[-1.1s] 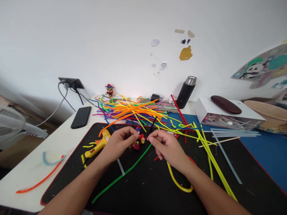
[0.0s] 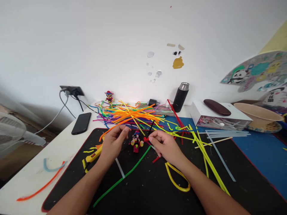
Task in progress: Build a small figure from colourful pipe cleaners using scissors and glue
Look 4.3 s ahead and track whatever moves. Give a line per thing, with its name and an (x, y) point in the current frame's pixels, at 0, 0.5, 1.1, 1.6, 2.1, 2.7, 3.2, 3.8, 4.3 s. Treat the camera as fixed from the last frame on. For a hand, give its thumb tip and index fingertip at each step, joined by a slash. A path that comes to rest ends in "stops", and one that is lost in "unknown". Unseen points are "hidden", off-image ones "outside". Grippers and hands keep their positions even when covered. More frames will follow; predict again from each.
short red pipe cleaner piece: (146, 139) (153, 135) (159, 141) (159, 141) (159, 141) (159, 141) (159, 141) hidden hidden
short red pipe cleaner piece: hidden hidden hidden hidden hidden hidden (152, 137) (145, 142) (144, 140)
left hand: (129, 128)/(128, 134) (130, 129)/(128, 135) (130, 130)/(129, 135) (129, 130)/(129, 134) (130, 131)/(130, 135) (134, 134)/(133, 138) (136, 135)/(136, 137) (142, 141)/(142, 142) (139, 138)/(138, 140)
right hand: (148, 137)/(150, 141) (154, 134)/(158, 137) (159, 138)/(160, 142) (164, 142)/(165, 147) (160, 138)/(159, 140) (160, 140)/(159, 141) (154, 138)/(154, 139) (149, 145)/(148, 145) (148, 139)/(148, 142)

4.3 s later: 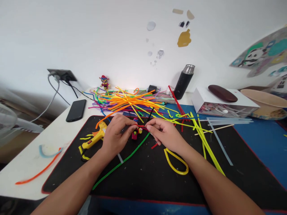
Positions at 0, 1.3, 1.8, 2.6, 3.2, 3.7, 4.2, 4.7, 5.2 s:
short red pipe cleaner piece: (142, 127) (142, 129) (144, 130) (145, 131) (146, 135) (141, 127) stops
left hand: (137, 125)/(135, 127) (141, 129)/(142, 130) (141, 130)/(143, 129) (141, 131)/(142, 132) (140, 134)/(147, 136) (136, 125)/(135, 127) (139, 127)/(137, 129) (140, 129)/(138, 130) (143, 132)/(140, 132)
right hand: (147, 126)/(147, 129) (146, 131)/(147, 135) (148, 133)/(150, 135) (147, 133)/(150, 135) (147, 136)/(150, 138) (146, 128)/(143, 131) (144, 130)/(143, 133) (144, 130)/(145, 134) (143, 132)/(144, 136)

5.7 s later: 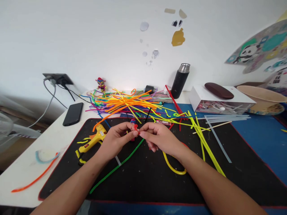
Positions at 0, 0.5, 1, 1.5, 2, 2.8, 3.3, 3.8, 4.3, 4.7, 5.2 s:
short red pipe cleaner piece: (136, 128) (136, 128) (137, 128) (138, 128) (137, 127) (137, 128) (138, 130) (139, 132) stops

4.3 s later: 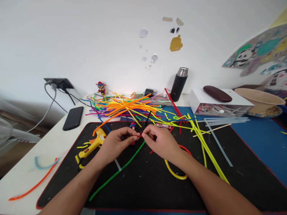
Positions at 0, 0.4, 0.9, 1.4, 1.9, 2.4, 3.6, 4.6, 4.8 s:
left hand: (138, 136)/(137, 138) (140, 138)/(138, 140) (137, 135)/(135, 137) (137, 135)/(135, 139) (136, 132)/(131, 136) (137, 133)/(133, 138) (136, 136)/(134, 141) stops
right hand: (144, 136)/(145, 138) (142, 134)/(143, 138) (141, 134)/(142, 137) (141, 133)/(143, 136) (141, 132)/(142, 135) (141, 134)/(142, 135) (144, 142)/(144, 143) (142, 136)/(142, 139) (142, 134)/(142, 137)

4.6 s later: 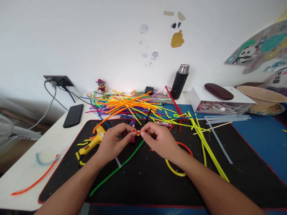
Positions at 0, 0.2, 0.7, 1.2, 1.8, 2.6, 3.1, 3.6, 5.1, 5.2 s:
short red pipe cleaner piece: (138, 133) (139, 134) (140, 135) (139, 139) (138, 135) (138, 132) (138, 134) (139, 135) stops
right hand: (142, 133)/(142, 136) (142, 131)/(142, 134) (143, 136)/(145, 137) (145, 143)/(145, 144) (142, 135)/(143, 137) (141, 132)/(142, 133) (141, 133)/(142, 135) (143, 138)/(145, 140) stops

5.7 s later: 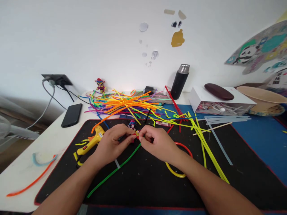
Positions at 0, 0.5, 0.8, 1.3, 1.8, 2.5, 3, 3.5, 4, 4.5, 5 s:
short red pipe cleaner piece: (137, 137) (137, 134) (137, 135) (139, 139) (138, 134) (139, 136) (138, 136) (138, 133) (138, 134) (137, 134) (147, 122)
left hand: (135, 136)/(135, 137) (135, 134)/(132, 139) (136, 135)/(133, 139) (137, 137)/(137, 139) (136, 134)/(134, 138) (137, 137)/(136, 141) (136, 135)/(135, 139) (137, 135)/(134, 141) (137, 134)/(135, 137) (136, 135)/(133, 139) (133, 128)/(133, 127)
right hand: (140, 139)/(140, 141) (139, 136)/(140, 138) (140, 136)/(141, 138) (144, 143)/(143, 145) (140, 136)/(141, 138) (142, 138)/(143, 140) (141, 138)/(141, 139) (140, 135)/(141, 136) (141, 136)/(142, 137) (140, 135)/(141, 137) (151, 123)/(152, 125)

